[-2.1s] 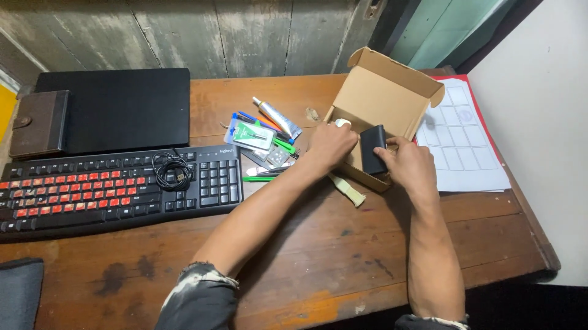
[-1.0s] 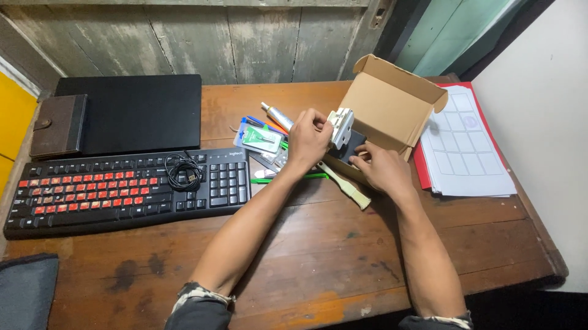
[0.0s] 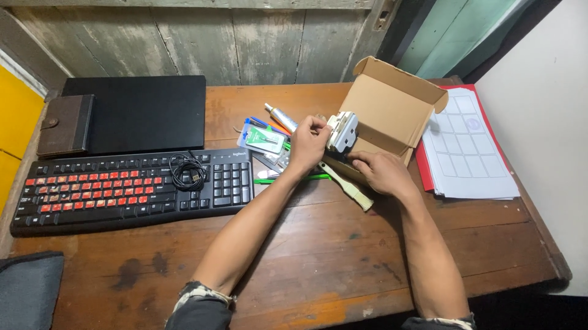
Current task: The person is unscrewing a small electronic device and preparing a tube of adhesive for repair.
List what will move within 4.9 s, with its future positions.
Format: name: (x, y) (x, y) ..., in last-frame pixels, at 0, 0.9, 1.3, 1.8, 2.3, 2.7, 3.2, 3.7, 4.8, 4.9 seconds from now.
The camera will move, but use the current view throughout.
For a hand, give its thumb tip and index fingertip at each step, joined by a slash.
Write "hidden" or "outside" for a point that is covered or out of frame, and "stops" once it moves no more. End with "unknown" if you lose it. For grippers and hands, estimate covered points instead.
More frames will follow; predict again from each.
left hand: (330, 128)/(326, 128) (335, 140)/(334, 131) (329, 144)/(330, 132) (330, 146)/(331, 135) (330, 145)/(332, 134) (330, 146)/(332, 138) (330, 145)/(332, 135) (329, 144)/(331, 138) (279, 185)/(278, 181) (278, 187)/(277, 185)
right hand: (354, 162)/(346, 156) (362, 154)/(359, 144) (358, 156)/(357, 140) (361, 155)/(355, 140) (358, 151)/(359, 136) (360, 148)/(360, 135) (358, 153)/(361, 138) (361, 151)/(363, 141) (312, 188)/(316, 183) (311, 188)/(317, 187)

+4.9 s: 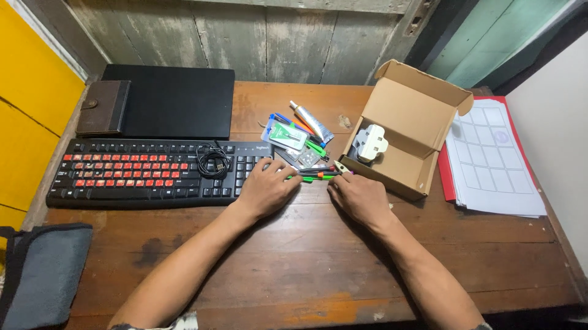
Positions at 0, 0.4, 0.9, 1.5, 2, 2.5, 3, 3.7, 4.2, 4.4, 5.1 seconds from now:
silver-blue adhesive tube: (312, 122) (312, 122) (312, 122) (312, 122) (312, 122) (312, 122) (318, 124) (301, 180) (292, 206) (293, 209) (292, 213)
cream-colored brush: (343, 169) (343, 169) (343, 169) (343, 169) (343, 169) (343, 169) (343, 169) (349, 181) (356, 186) (356, 189) (349, 185)
left hand: (298, 183)/(297, 180) (297, 185)/(294, 184) (297, 184)/(295, 181) (282, 154)/(292, 137) (282, 149)/(291, 136) (289, 131)/(293, 124) (308, 113)/(309, 116) (286, 186)/(286, 176) (278, 216)/(279, 201) (279, 217)/(280, 204) (281, 220)/(282, 207)
right hand: (331, 187)/(337, 186) (328, 188)/(334, 185) (328, 189)/(333, 185) (329, 190)/(333, 185) (330, 189)/(334, 185) (331, 189)/(334, 186) (331, 190)/(336, 185) (353, 196)/(363, 188) (359, 201)/(376, 197) (354, 201)/(370, 201) (333, 194)/(331, 186)

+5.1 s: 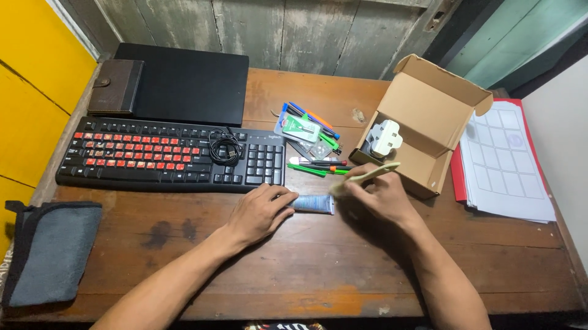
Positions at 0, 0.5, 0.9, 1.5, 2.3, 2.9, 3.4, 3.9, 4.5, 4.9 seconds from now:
cream-colored brush: (364, 178) (362, 178) (359, 179) (344, 187) (346, 190) stops
right hand: (347, 186)/(345, 178) (344, 187)/(341, 178) (342, 189)/(339, 180) (337, 189)/(340, 186) (334, 190)/(335, 187) (336, 186)/(334, 179) stops

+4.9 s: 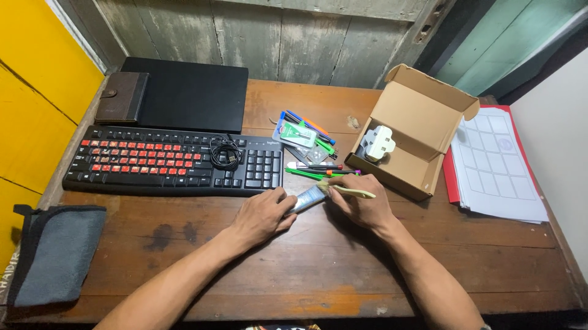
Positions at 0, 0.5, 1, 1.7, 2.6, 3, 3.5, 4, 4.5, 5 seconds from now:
left hand: (296, 214)/(292, 204) (296, 214)/(291, 205) (295, 213)/(289, 205) (295, 213)/(291, 205) (294, 214)/(293, 204) (294, 215)/(290, 207) (291, 213)/(289, 204) (287, 213)/(286, 205) (285, 212)/(286, 202) (282, 210)/(285, 206)

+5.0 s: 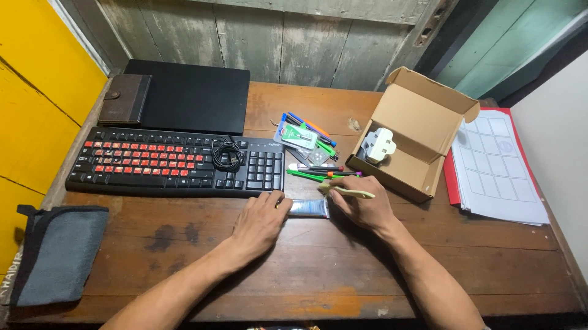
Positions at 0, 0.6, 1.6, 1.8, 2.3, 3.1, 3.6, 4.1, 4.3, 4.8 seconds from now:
silver-blue adhesive tube: (302, 207) (303, 208) (303, 207) (303, 207) (304, 199) (305, 194) (306, 201) (306, 197) (306, 199) (308, 214)
left hand: (284, 211)/(286, 207) (283, 211)/(287, 205) (281, 209)/(287, 206) (284, 213)/(288, 202) (286, 210)/(289, 193) (286, 205)/(287, 189) (292, 207)/(293, 195) (291, 206)/(290, 188) (290, 207)/(291, 189) (298, 219)/(301, 207)
right hand: (331, 191)/(329, 183) (332, 191)/(328, 183) (335, 187)/(333, 180) (336, 186)/(334, 180) (343, 197)/(359, 199) (340, 203)/(356, 199) (322, 212)/(318, 192) (326, 204)/(322, 194) (318, 211)/(319, 199) (307, 217)/(305, 208)

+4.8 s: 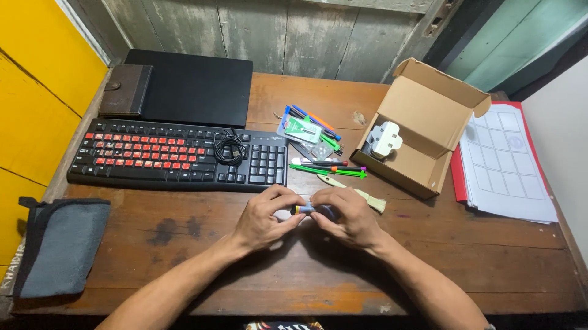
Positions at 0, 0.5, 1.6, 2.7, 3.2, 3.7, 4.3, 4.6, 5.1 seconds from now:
right hand: (311, 213)/(309, 204) (309, 216)/(312, 209) (312, 214)/(310, 209) (312, 211)/(310, 208) (316, 211)/(312, 206) (312, 212)/(310, 209) (326, 202)/(330, 200) (328, 199)/(333, 196) (317, 210)/(315, 203)

